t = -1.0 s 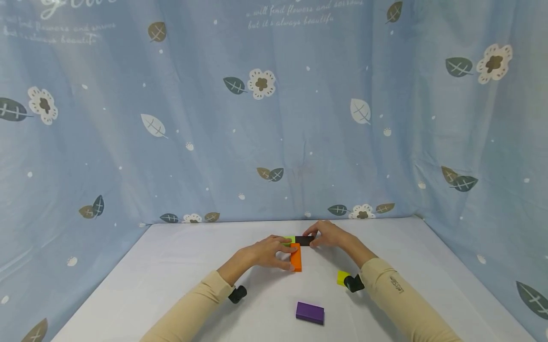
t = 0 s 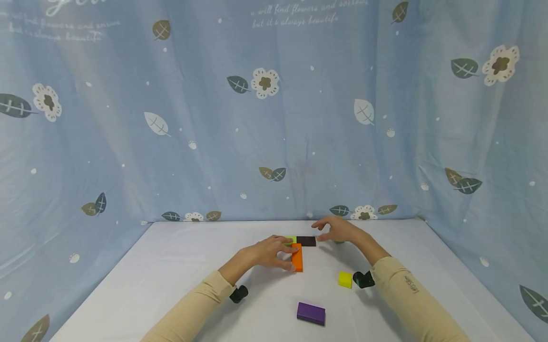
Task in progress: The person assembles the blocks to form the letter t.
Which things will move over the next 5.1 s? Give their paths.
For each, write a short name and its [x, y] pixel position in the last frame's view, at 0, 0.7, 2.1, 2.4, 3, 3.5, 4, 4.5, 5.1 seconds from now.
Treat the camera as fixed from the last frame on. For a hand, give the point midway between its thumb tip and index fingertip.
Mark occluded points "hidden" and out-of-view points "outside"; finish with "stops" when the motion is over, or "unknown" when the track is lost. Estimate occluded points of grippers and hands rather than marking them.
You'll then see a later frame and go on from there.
right hand: [314, 235] [329, 233] [336, 237] [336, 238] [337, 238] [336, 238] [336, 238] [336, 237] [333, 233]

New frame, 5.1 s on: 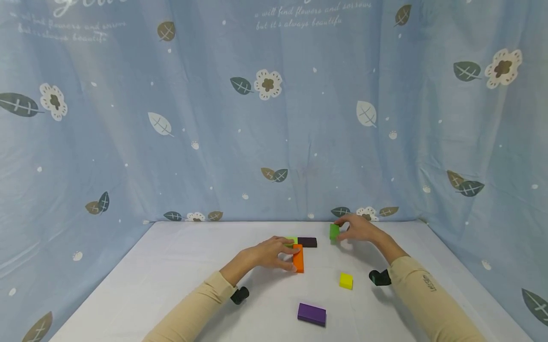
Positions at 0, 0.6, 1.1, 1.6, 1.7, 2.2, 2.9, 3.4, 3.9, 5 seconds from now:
green rectangular block: [335, 232] [326, 231] [317, 232] [311, 231] [310, 230] [306, 229] [301, 228] stops
right hand: [334, 234] [325, 233] [317, 234] [310, 234] [309, 233] [306, 230] [300, 230] stops

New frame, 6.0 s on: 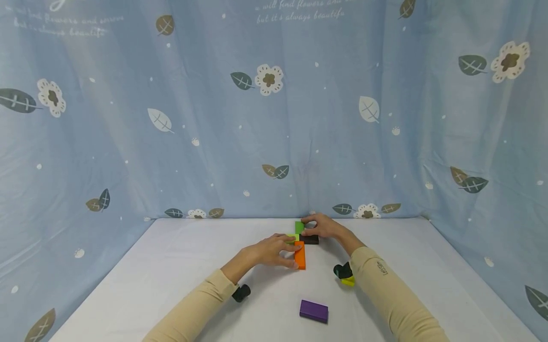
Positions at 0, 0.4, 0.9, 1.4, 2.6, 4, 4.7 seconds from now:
right hand: [300, 229] [300, 229] [300, 229] [300, 229] [305, 224] [321, 252] [338, 263]

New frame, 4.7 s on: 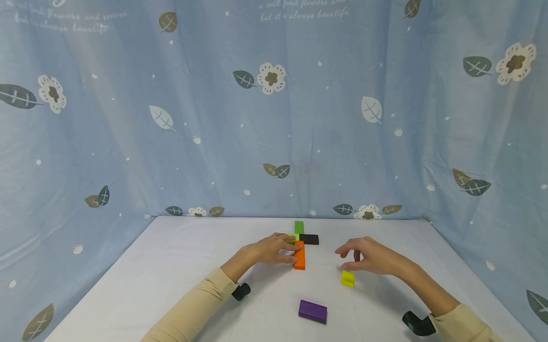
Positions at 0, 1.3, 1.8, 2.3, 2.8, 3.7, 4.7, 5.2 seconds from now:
small yellow block: [348, 279] [348, 278] [348, 278] [349, 278] [349, 278] [340, 274] [322, 274] [318, 277]
right hand: [338, 263] [350, 281] [352, 285] [352, 285] [353, 284] [344, 279] [325, 280] [321, 282]

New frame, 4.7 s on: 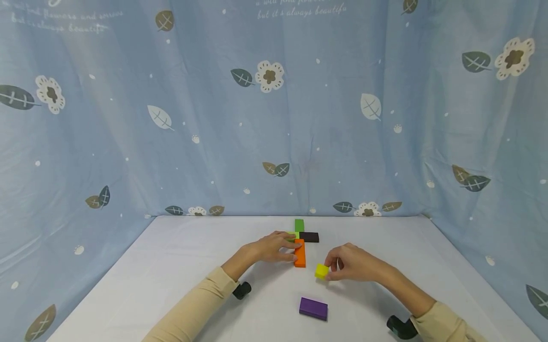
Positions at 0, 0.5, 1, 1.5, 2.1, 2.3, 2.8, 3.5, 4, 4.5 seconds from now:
small yellow block: [322, 272] [318, 274] [315, 278] [312, 278] [307, 275] [305, 275] [304, 274] stops
right hand: [325, 277] [321, 280] [318, 283] [315, 285] [309, 282] [308, 281] stops

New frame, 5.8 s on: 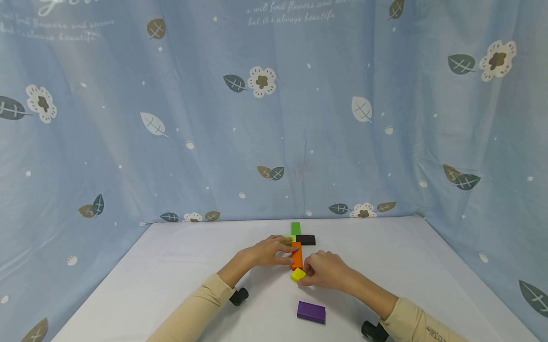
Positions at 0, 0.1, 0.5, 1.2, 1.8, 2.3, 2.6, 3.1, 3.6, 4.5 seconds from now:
right hand: [301, 284] [301, 285] [301, 284] [308, 286] [314, 297] [315, 305] [317, 311] [318, 318] stops

